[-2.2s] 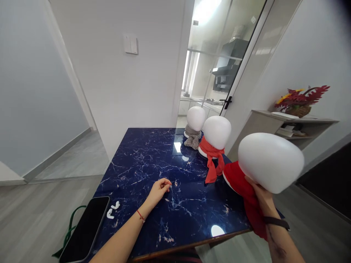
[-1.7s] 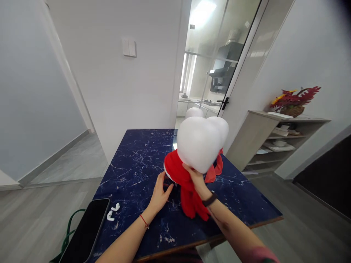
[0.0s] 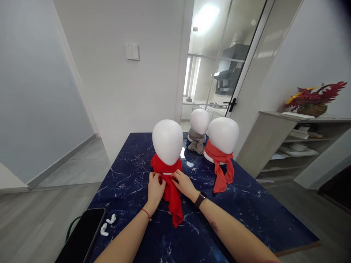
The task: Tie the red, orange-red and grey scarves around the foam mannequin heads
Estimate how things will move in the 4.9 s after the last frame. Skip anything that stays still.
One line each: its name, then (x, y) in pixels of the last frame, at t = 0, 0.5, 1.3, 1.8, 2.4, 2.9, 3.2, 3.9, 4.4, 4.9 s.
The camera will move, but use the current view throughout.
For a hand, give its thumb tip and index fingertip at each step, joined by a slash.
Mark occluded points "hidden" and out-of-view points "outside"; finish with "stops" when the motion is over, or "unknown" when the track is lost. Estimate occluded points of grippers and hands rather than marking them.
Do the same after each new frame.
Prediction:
red scarf: (170, 183) (170, 184) (169, 182) (169, 178) (173, 181) (172, 183) (175, 174) (167, 166) (162, 125) (186, 181)
left hand: (162, 179)/(164, 177) (159, 179)/(159, 177) (158, 182)/(158, 181) (156, 180)/(156, 177) (170, 187)/(172, 178) (154, 177)/(153, 185) (152, 178)/(148, 174) (168, 171)/(150, 158) (167, 171)/(149, 158) (167, 172)/(156, 162)
right hand: (172, 179)/(170, 178) (175, 175)/(174, 177) (177, 173)/(176, 176) (181, 170)/(180, 173) (185, 170)/(183, 170) (190, 167)/(195, 166) (199, 167)/(201, 161) (182, 129)/(181, 130) (180, 97)/(174, 97) (211, 162)/(206, 160)

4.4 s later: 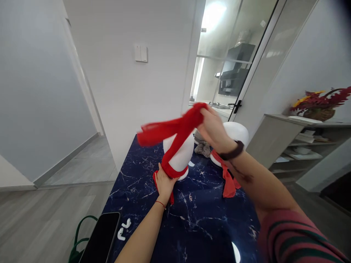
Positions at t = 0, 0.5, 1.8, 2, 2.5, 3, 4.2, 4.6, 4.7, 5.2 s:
white foam mannequin head: (179, 151) (178, 149) (178, 150) (178, 149) (179, 149) (178, 147) (136, 134) (138, 132) (138, 131) (140, 128)
red scarf: (178, 133) (199, 188) (215, 181) (199, 176) (197, 174) (197, 175) (175, 173) (176, 173) (177, 172) (168, 143)
left hand: (177, 175)/(160, 162) (177, 176)/(165, 166) (177, 176)/(165, 166) (177, 176)/(164, 165) (182, 169)/(167, 158) (183, 163)/(172, 156) (144, 148)/(132, 144) unknown
right hand: (198, 106)/(191, 105) (224, 169)/(219, 166) (227, 147)/(220, 146) (207, 162)/(207, 157) (196, 178)/(197, 168) (197, 176)/(196, 170) (180, 176)/(178, 165) (182, 178)/(180, 174) (183, 177)/(179, 172) (167, 146)/(172, 137)

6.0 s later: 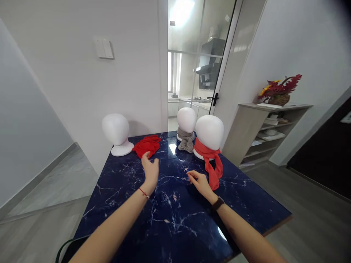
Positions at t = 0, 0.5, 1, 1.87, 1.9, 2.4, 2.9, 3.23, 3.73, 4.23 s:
white foam mannequin head: (209, 135) (209, 135) (201, 138) (181, 145) (177, 147) (157, 163) (161, 164) stops
orange-red scarf: (210, 159) (210, 159) (202, 164) (182, 176) (179, 178) (167, 199) (172, 202) (172, 202) (168, 199) (160, 197)
left hand: (154, 159)/(149, 153) (176, 202)/(179, 193) (173, 201)/(174, 192) (164, 191)/(161, 179) (163, 190)/(159, 178) (156, 191)/(148, 178) (157, 194)/(149, 180) (154, 192)/(148, 183) (143, 192)/(144, 183) (136, 188)/(134, 186)
right hand: (189, 174)/(187, 175) (217, 158)/(220, 156) unknown

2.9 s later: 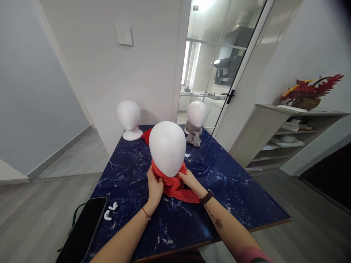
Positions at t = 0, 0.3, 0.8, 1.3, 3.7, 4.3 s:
orange-red scarf: (173, 185) (173, 185) (170, 182) (163, 180) (192, 183) (202, 180)
left hand: (161, 176)/(155, 163) (158, 174)/(153, 166) (148, 172)/(150, 165) (142, 168)/(141, 166) unknown
right hand: (176, 172)/(177, 176) (175, 174)/(174, 172) (184, 167)/(185, 167) (183, 165)/(182, 165) (230, 148)/(231, 144) (195, 175)/(191, 168)

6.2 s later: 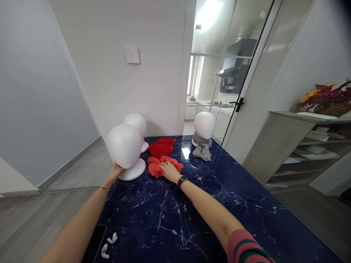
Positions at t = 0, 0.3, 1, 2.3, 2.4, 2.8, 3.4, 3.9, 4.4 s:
white foam mannequin head: (204, 127) (204, 127) (204, 127) (206, 132) (207, 135) (201, 165) (206, 186) stops
grey scarf: (202, 148) (202, 148) (202, 148) (201, 153) (202, 157) (197, 203) (204, 238) (204, 238) (201, 232)
left hand: (131, 165)/(126, 157) (129, 166)/(126, 159) (124, 183)/(119, 182) (185, 174)/(184, 164) (184, 173)/(182, 164) (188, 194)/(184, 181) (197, 227)/(195, 227) (194, 224)/(192, 224) (179, 220)/(178, 220)
right hand: (162, 171)/(158, 164) (162, 179)/(158, 169) (210, 173)/(208, 166) (209, 151)/(210, 149) (211, 157)/(212, 155) (207, 201)/(209, 196) (216, 227)/(209, 223) (208, 231)/(212, 220) (218, 228)/(220, 224)

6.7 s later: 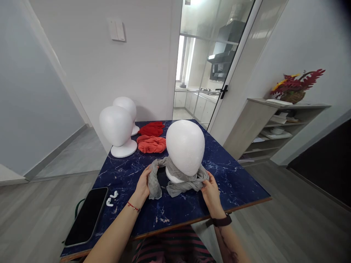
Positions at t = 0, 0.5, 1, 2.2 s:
grey scarf: (178, 180) (182, 176) (184, 175) (190, 179)
left hand: (154, 170)/(154, 163) (153, 170)/(153, 163) (153, 170)/(153, 163) (182, 183)/(167, 161)
right hand: (202, 178)/(205, 171) (207, 169)/(210, 168) unknown

